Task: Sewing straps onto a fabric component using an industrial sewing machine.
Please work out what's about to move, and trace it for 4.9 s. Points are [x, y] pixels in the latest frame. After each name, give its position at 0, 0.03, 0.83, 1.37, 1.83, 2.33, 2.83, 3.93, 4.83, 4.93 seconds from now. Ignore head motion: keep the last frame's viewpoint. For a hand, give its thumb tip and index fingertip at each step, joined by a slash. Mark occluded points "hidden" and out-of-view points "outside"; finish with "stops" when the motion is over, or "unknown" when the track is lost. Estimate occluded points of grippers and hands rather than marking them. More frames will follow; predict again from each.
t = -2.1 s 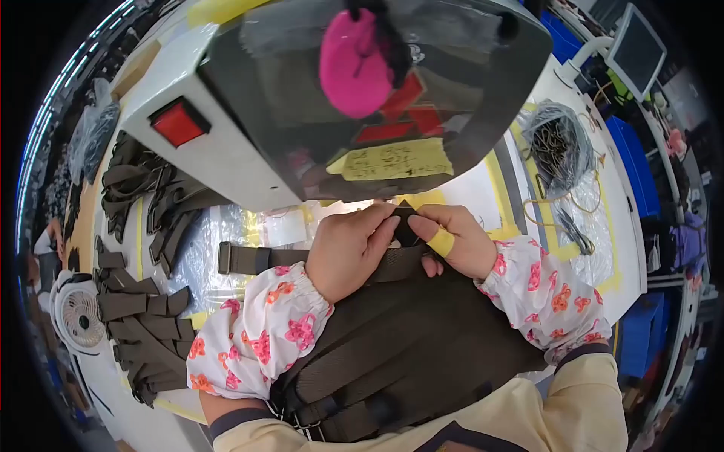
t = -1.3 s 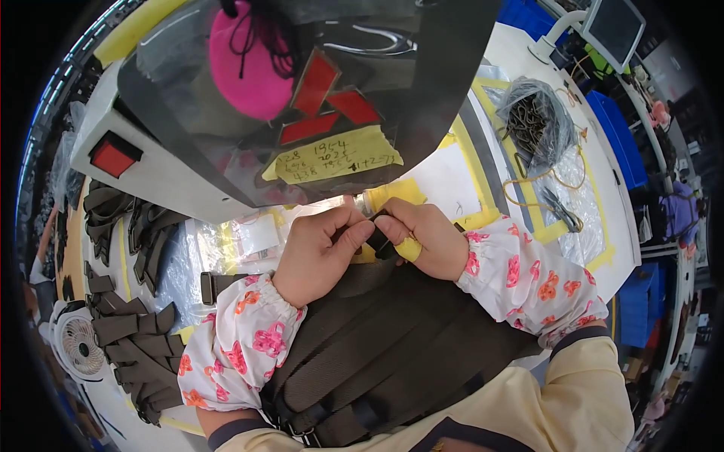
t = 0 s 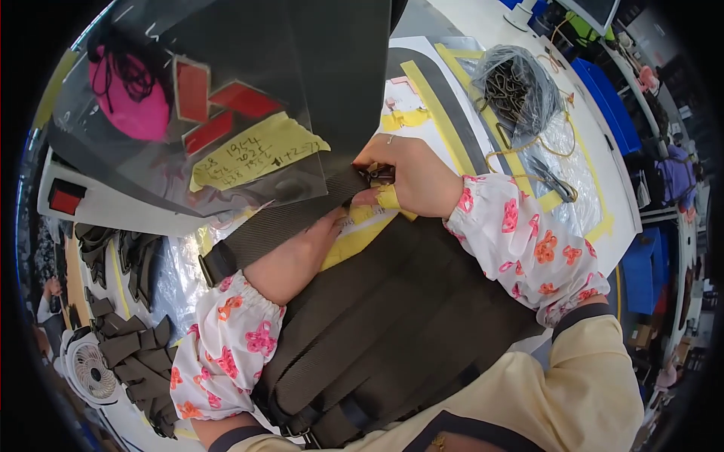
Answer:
olive webbing strap with buckle: [283, 221] [279, 222] [262, 232] [233, 246] [234, 237] [233, 240] [228, 227] [229, 219] [224, 230] [225, 229]
metal snap hook: [379, 173] [376, 175] [345, 177] hidden hidden hidden hidden hidden hidden hidden
left hand: [330, 235]/[337, 207] [331, 236]/[338, 208] [334, 254]/[349, 228] [314, 220]/[327, 202] [317, 227]/[336, 201] [318, 225]/[331, 201] [310, 216]/[321, 199] [302, 195]/[314, 181] [308, 218]/[317, 209] [310, 216]/[317, 207]
right hand: [356, 205]/[355, 166] [356, 204]/[354, 164] [360, 211]/[343, 196] [364, 210]/[349, 201] [371, 207]/[352, 195] [368, 212]/[354, 201] [361, 201]/[352, 196] [364, 187]/[348, 176] [370, 211]/[343, 194] [370, 209]/[344, 193]

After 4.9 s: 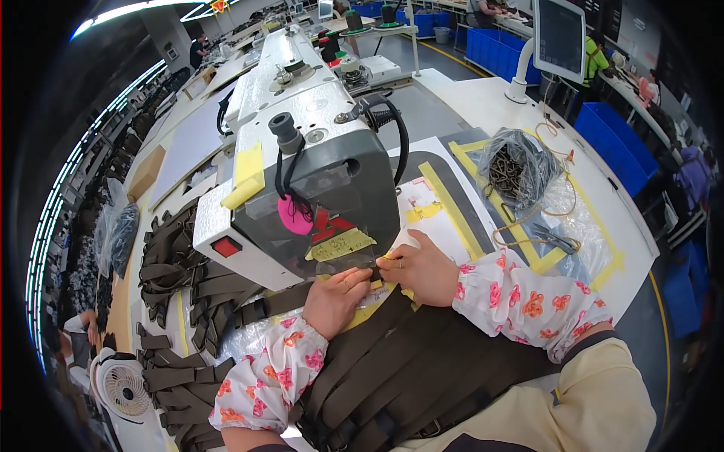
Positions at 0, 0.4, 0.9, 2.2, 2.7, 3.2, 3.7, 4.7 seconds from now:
olive webbing strap with buckle: [294, 297] [290, 295] [277, 294] [231, 288] stops
olive webbing strap with buckle: [360, 339] [360, 339] [360, 339] [357, 350] [363, 340] [346, 312] [355, 305] [308, 329]
left hand: [359, 292]/[365, 286] [348, 286]/[361, 277] [340, 286]/[352, 270] [249, 336]/[247, 337] [304, 406]/[293, 401] [284, 315]/[282, 303] [305, 262]/[304, 244] [392, 288]/[383, 287]
right hand: [406, 287]/[386, 275] [405, 276]/[385, 266] [399, 272]/[382, 262] [410, 314]/[393, 290] [414, 299]/[415, 283] [496, 191]/[495, 187] [520, 184]/[511, 176] [404, 287]/[410, 278]

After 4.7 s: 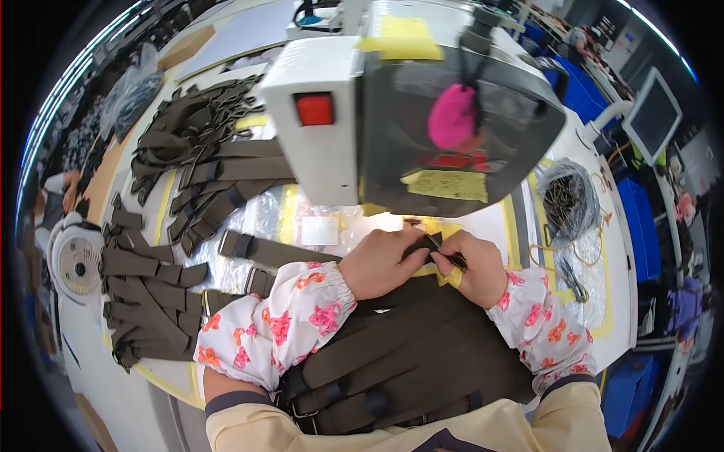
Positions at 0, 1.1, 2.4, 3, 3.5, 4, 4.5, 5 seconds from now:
olive webbing strap with buckle: [303, 259] [323, 264] [352, 251] [348, 232] [341, 235] [324, 220] [304, 235] [306, 227]
metal snap hook: [450, 257] [450, 278] [456, 266] [443, 247] [435, 239] hidden hidden hidden
left hand: [424, 252]/[412, 247] [419, 253]/[426, 239] [435, 305]/[452, 292] [398, 245]/[404, 227] [403, 255]/[416, 240] [394, 256]/[403, 244] [390, 251]/[409, 236] [380, 242]/[400, 230]
right hand: [436, 257]/[447, 250] [442, 238]/[426, 256] [437, 224]/[423, 233] [427, 236]/[429, 224] [427, 247]/[424, 223] [424, 250]/[420, 236] [427, 256]/[422, 244] [427, 256]/[421, 243]

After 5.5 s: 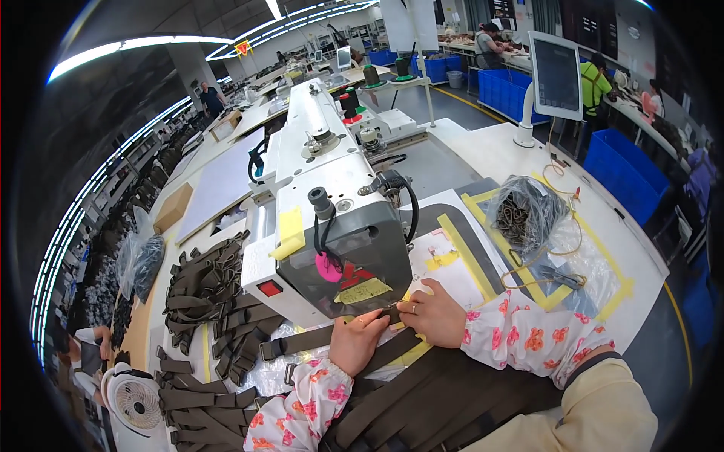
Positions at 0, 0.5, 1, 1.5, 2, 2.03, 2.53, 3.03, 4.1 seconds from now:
olive webbing strap with buckle: [319, 337] [318, 336] [314, 331] [321, 331] [322, 339] [320, 339] [311, 334] [304, 334] [279, 327]
olive webbing strap with buckle: [382, 354] [382, 354] [382, 354] [382, 354] [382, 354] [382, 354] [382, 354] [382, 354] [302, 387]
metal snap hook: hidden hidden hidden hidden hidden hidden hidden [391, 313] [352, 328]
left hand: [383, 329]/[386, 320] [378, 324]/[385, 314] [368, 319]/[376, 310] [376, 325]/[384, 314] [379, 337]/[387, 329] [379, 337]/[387, 329] [364, 331]/[382, 314] [356, 332]/[365, 315] [223, 334]/[222, 311]
right hand: [418, 325]/[408, 318] [418, 317]/[404, 312] [417, 311]/[405, 308] [419, 319]/[403, 311] [422, 329]/[407, 320] [422, 328]/[407, 320] [417, 314]/[402, 310] [416, 314]/[400, 307] [365, 358]/[352, 347]

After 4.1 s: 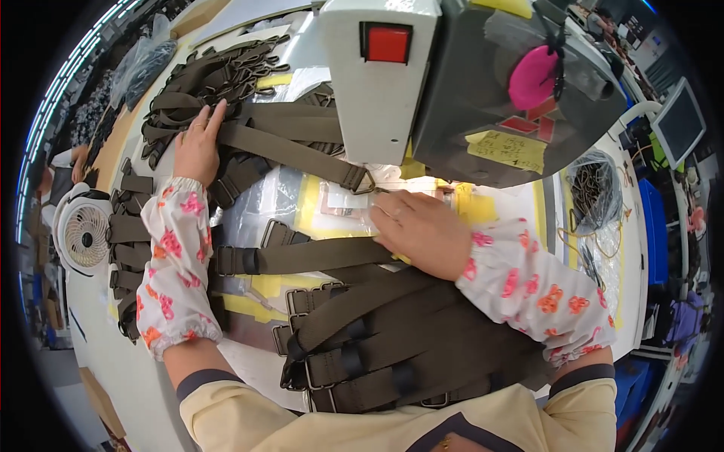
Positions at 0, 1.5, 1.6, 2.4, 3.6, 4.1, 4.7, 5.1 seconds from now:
olive webbing strap with buckle: [317, 255] [458, 224] [463, 221] [421, 226] [371, 216] [406, 224] [410, 217] [452, 206]
metal snap hook: hidden hidden hidden [575, 183] hidden hidden hidden [491, 238]
left hand: [208, 144]/[219, 113] [426, 235]/[428, 222] [434, 239]/[437, 226] [450, 215]/[444, 211] [456, 208]/[441, 205] [443, 224]/[456, 203] [455, 218]/[449, 213] [454, 252]/[472, 241]
right hand: [386, 232]/[379, 211] [504, 204]/[505, 199] [522, 192]/[524, 189] [559, 191]/[566, 184] [477, 200]/[464, 216] [466, 207]/[456, 227] [467, 206]/[459, 218] [481, 186]/[460, 195]

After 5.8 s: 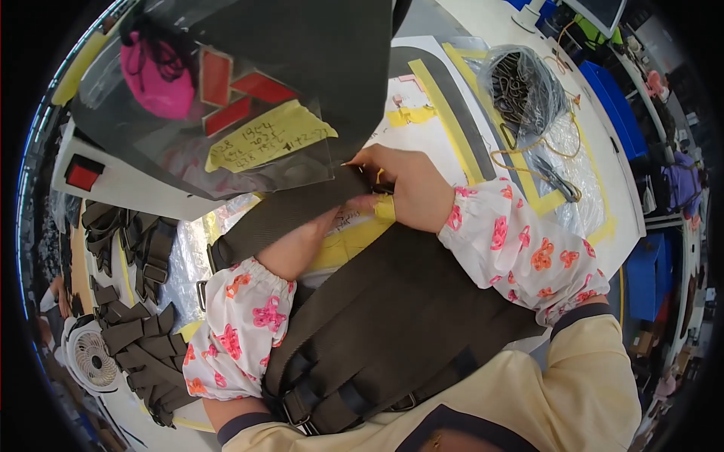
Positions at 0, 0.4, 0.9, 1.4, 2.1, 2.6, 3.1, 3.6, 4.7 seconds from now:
olive webbing strap with buckle: [288, 210] [295, 205] [273, 217] [243, 235] [240, 234] [234, 225] [229, 220] [223, 218] [237, 217]
metal snap hook: [382, 186] [383, 171] hidden hidden hidden hidden hidden hidden hidden
left hand: [317, 216]/[329, 197] [332, 224]/[340, 197] [334, 225]/[342, 202] [326, 217]/[333, 193] [322, 217]/[332, 200] [312, 208]/[321, 192] [303, 206]/[321, 184] [295, 191]/[318, 170] [319, 216]/[325, 206]
right hand: [354, 205]/[356, 168] [362, 193]/[352, 159] [362, 198]/[349, 181] [371, 206]/[352, 196] [373, 205]/[363, 199] [368, 198]/[364, 194] [367, 186]/[363, 184] [376, 178]/[357, 173] [378, 195]/[360, 190]

